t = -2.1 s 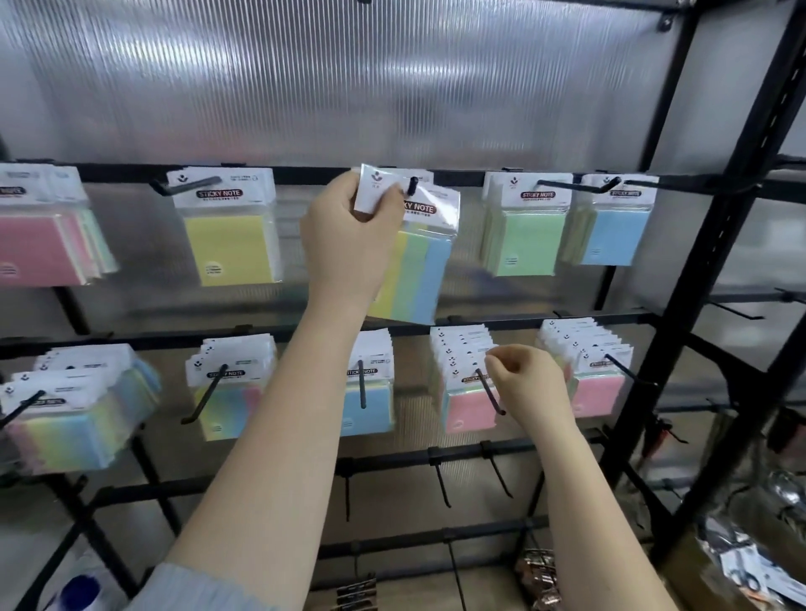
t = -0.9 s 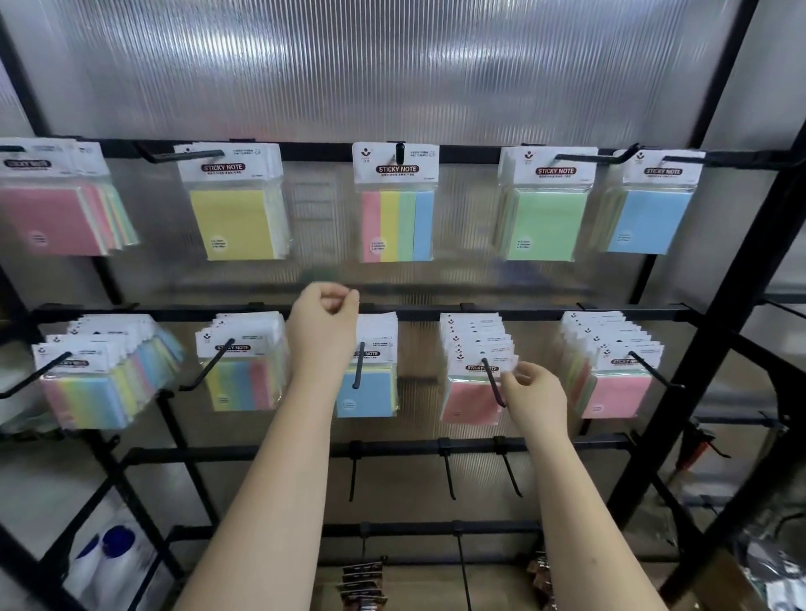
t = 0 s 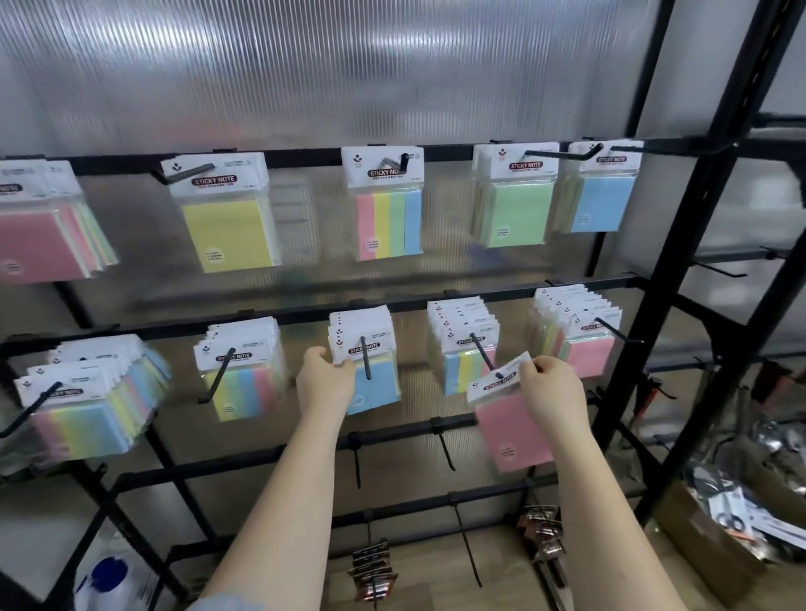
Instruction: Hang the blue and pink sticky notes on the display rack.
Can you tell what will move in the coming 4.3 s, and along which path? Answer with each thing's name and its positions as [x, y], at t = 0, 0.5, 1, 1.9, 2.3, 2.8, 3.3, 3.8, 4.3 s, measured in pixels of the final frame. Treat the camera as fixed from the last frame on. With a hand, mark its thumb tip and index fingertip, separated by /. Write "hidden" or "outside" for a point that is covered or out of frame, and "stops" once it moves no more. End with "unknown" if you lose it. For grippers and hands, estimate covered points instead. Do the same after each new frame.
pink sticky note pack: [510, 416] [538, 395] [532, 431] [779, 343] outside outside [802, 303] [786, 294] [769, 294]
blue sticky note pack: [371, 375] [382, 389] [359, 423] [615, 295] [722, 214] [731, 198] [676, 199] [624, 187] [615, 191]
left hand: [343, 357]/[327, 351] [350, 355]/[358, 375] [334, 361]/[345, 386] [595, 237]/[572, 283] [709, 150]/[676, 204] [706, 144]/[709, 185] [662, 148]/[650, 183] [608, 160]/[604, 179] [608, 206]/[609, 206]
right hand: [530, 357]/[534, 387] [570, 340]/[562, 371] [597, 375]/[574, 401] [772, 284]/[771, 304] [792, 282]/[792, 294] [794, 271]/outside [785, 257]/[791, 269] [771, 249]/[779, 261] [771, 248]/[753, 267]

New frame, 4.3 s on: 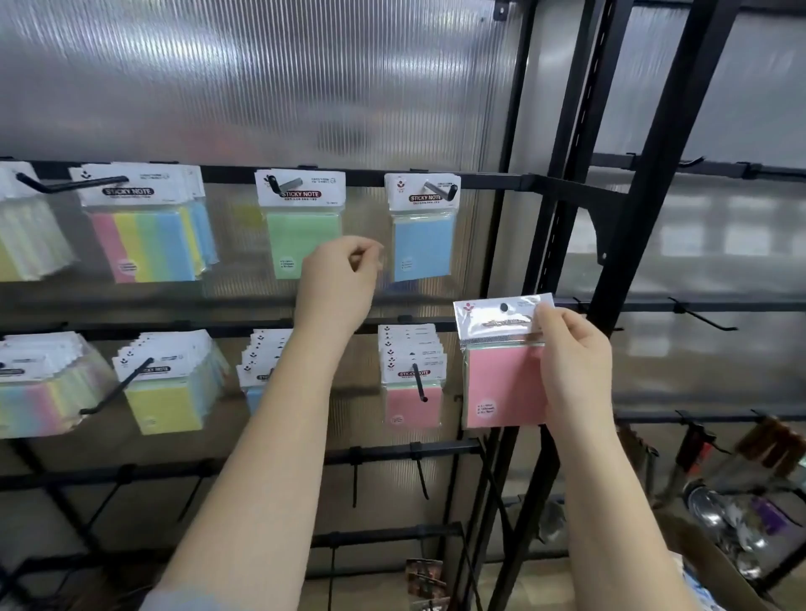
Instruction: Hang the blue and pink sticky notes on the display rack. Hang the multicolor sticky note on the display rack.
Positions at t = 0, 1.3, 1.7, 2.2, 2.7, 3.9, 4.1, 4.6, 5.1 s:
pink sticky note pack: [506, 363] outside outside outside outside outside stops
left hand: [370, 245]/[382, 246] outside outside outside outside outside outside outside outside
right hand: [541, 307]/[518, 328] outside outside outside outside outside outside [25, 352]/[44, 343] [25, 381]/[31, 390]

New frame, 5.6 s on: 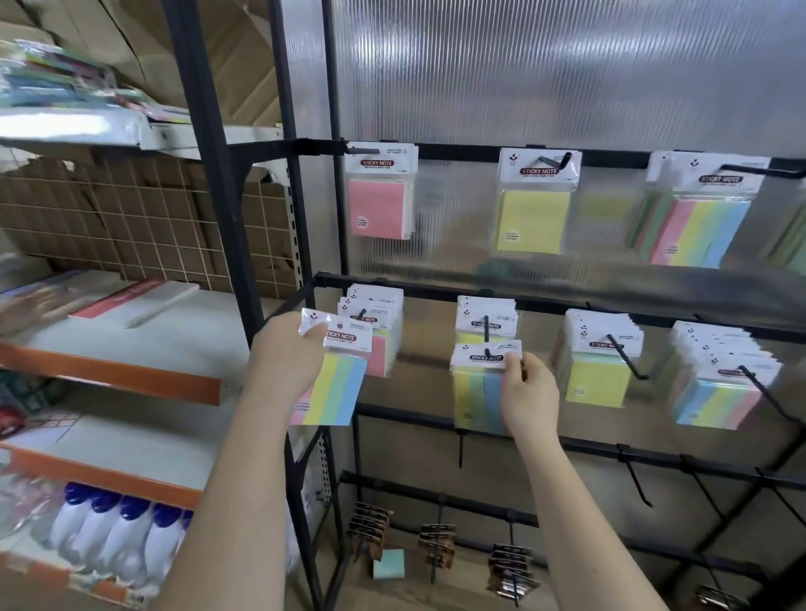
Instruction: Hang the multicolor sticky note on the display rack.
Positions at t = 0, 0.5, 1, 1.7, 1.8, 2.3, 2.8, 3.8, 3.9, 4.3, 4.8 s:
multicolor striped sticky note pack: [331, 370] [388, 399] [537, 379] [596, 362] [587, 358] [584, 347] [585, 340] [779, 250] outside [801, 218] [759, 231]
multicolor striped sticky note pack: [484, 387] [605, 390] outside outside outside outside [764, 211] outside hidden hidden hidden
left hand: [313, 316]/[319, 323] [363, 334]/[366, 342] [513, 319]/[482, 329] [563, 300]/[564, 329] [562, 297]/[549, 315] [556, 287]/[553, 306] [560, 281]/[555, 297] [757, 187]/[729, 230] [780, 167]/[777, 209] [787, 155]/[763, 203] [753, 170]/[727, 211]
right hand: [514, 352]/[507, 380] [648, 351]/[669, 404] outside outside outside [805, 166]/outside [741, 168]/[775, 191] [793, 376]/[771, 374] [797, 378]/[775, 377] outside/[781, 372] [801, 372]/[780, 367]

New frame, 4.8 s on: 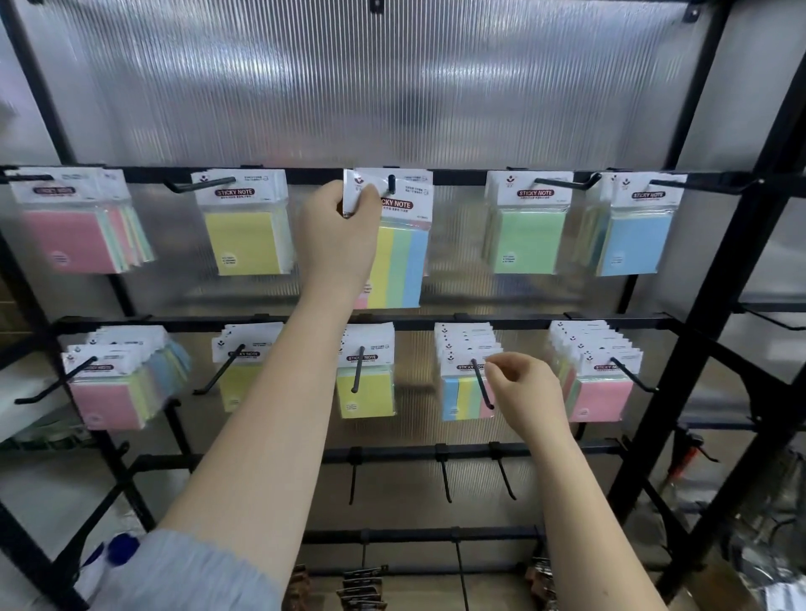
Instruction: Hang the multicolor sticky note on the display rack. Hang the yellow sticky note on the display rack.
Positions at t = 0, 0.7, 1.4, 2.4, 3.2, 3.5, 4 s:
multicolor striped sticky note pack: [389, 242] [391, 230] stops
multicolor striped sticky note pack: [467, 385] [467, 385] [467, 386] [495, 442] [509, 416] [505, 410] [427, 300]
yellow sticky note pack: [365, 379] [365, 379] [365, 379] [364, 381] [366, 414] [339, 443] [286, 413]
left hand: [366, 186]/[360, 225] [368, 191]/[355, 208] [324, 345]/[331, 347] [333, 371]/[331, 365] [334, 374]/[347, 389] [313, 380]/[318, 400] [245, 348]/[254, 379]
right hand: [490, 361]/[482, 358] [496, 349]/[488, 343] [494, 375]/[482, 377] [514, 395]/[519, 423] [537, 362]/[549, 404] [541, 356]/[551, 405] [427, 237]/[436, 278]

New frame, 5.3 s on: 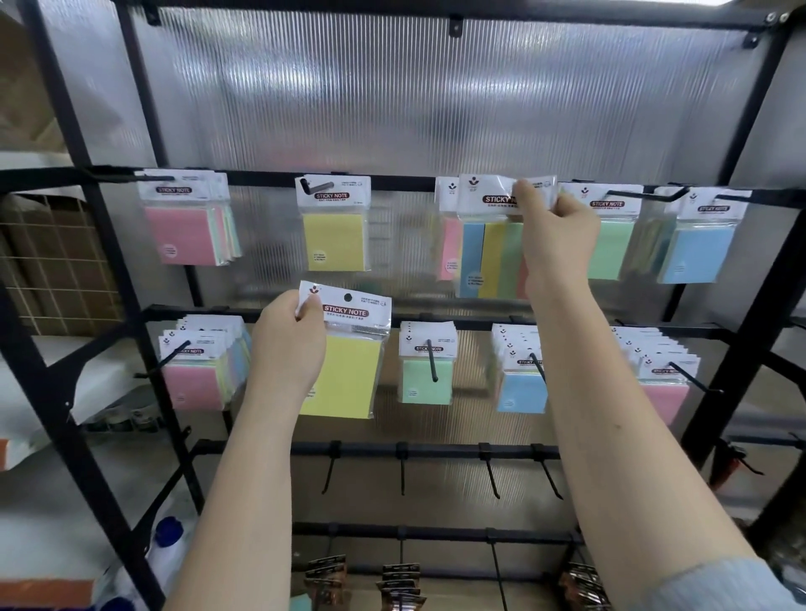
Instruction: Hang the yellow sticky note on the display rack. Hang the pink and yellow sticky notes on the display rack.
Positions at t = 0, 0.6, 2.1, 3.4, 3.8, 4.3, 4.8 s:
multicolor striped sticky note pack: [499, 237] [484, 235] [474, 231] stops
yellow sticky note pack: [343, 353] [340, 347] [308, 222] [270, 223] stops
yellow sticky note pack: [320, 365] [320, 365] [320, 365] [309, 372] [304, 392] [277, 392] [258, 381]
pink sticky note pack: [191, 373] [191, 373] [191, 373] [191, 373] [191, 375] [194, 383] [142, 414]
left hand: [307, 290]/[305, 322] [303, 287]/[308, 320] [313, 188]/[296, 216] [171, 292]/[172, 301] [168, 339]/[176, 340] [175, 368]/[164, 367] [123, 363]/[137, 379]
right hand: [516, 185]/[545, 227] [495, 187]/[516, 216] [378, 337]/[384, 325] [332, 363]/[332, 361] [328, 369]/[317, 391] [321, 359]/[302, 387] [308, 340]/[287, 389]

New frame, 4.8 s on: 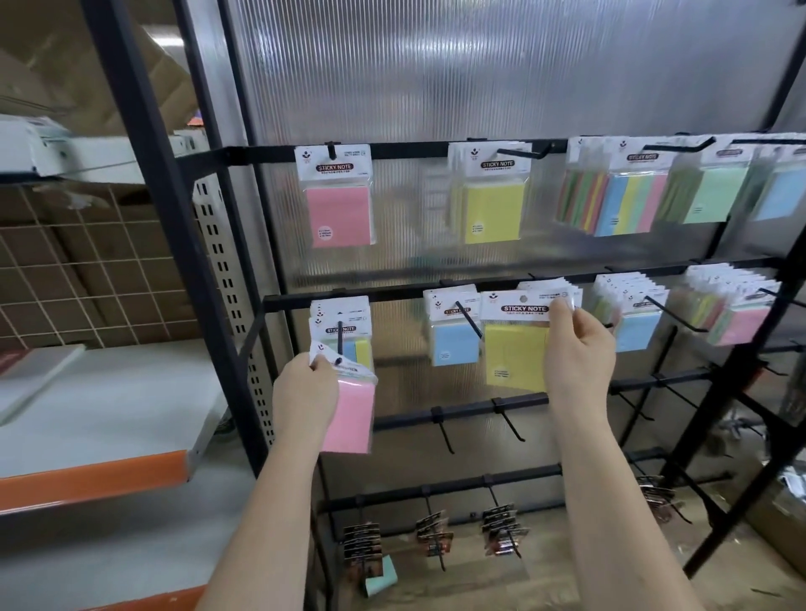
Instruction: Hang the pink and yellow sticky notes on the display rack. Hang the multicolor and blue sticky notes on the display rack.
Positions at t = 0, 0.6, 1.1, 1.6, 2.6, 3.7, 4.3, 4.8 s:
yellow sticky note pack: [520, 343] [525, 309] [521, 308] [524, 304] [536, 199] [489, 196] stops
pink sticky note pack: [345, 399] [354, 259] [353, 194] [346, 205] [339, 200] stops
blue sticky note pack: [453, 331] [453, 331] [453, 331] [453, 331] [453, 331] [453, 331] [458, 332] [464, 347]
left hand: [314, 353]/[325, 368] [314, 211]/[322, 234] [303, 139]/[322, 167] [311, 165]/[318, 188] [336, 248]/[327, 253] [344, 334]/[348, 332] [329, 341]/[330, 343] [327, 344]/[327, 347]
right hand: [561, 299]/[572, 344] [543, 266]/[556, 310] [539, 260]/[534, 297] [545, 257]/[549, 300] [559, 149]/[589, 193] [527, 170]/[538, 170] [478, 324]/[471, 332] [479, 325]/[470, 337]

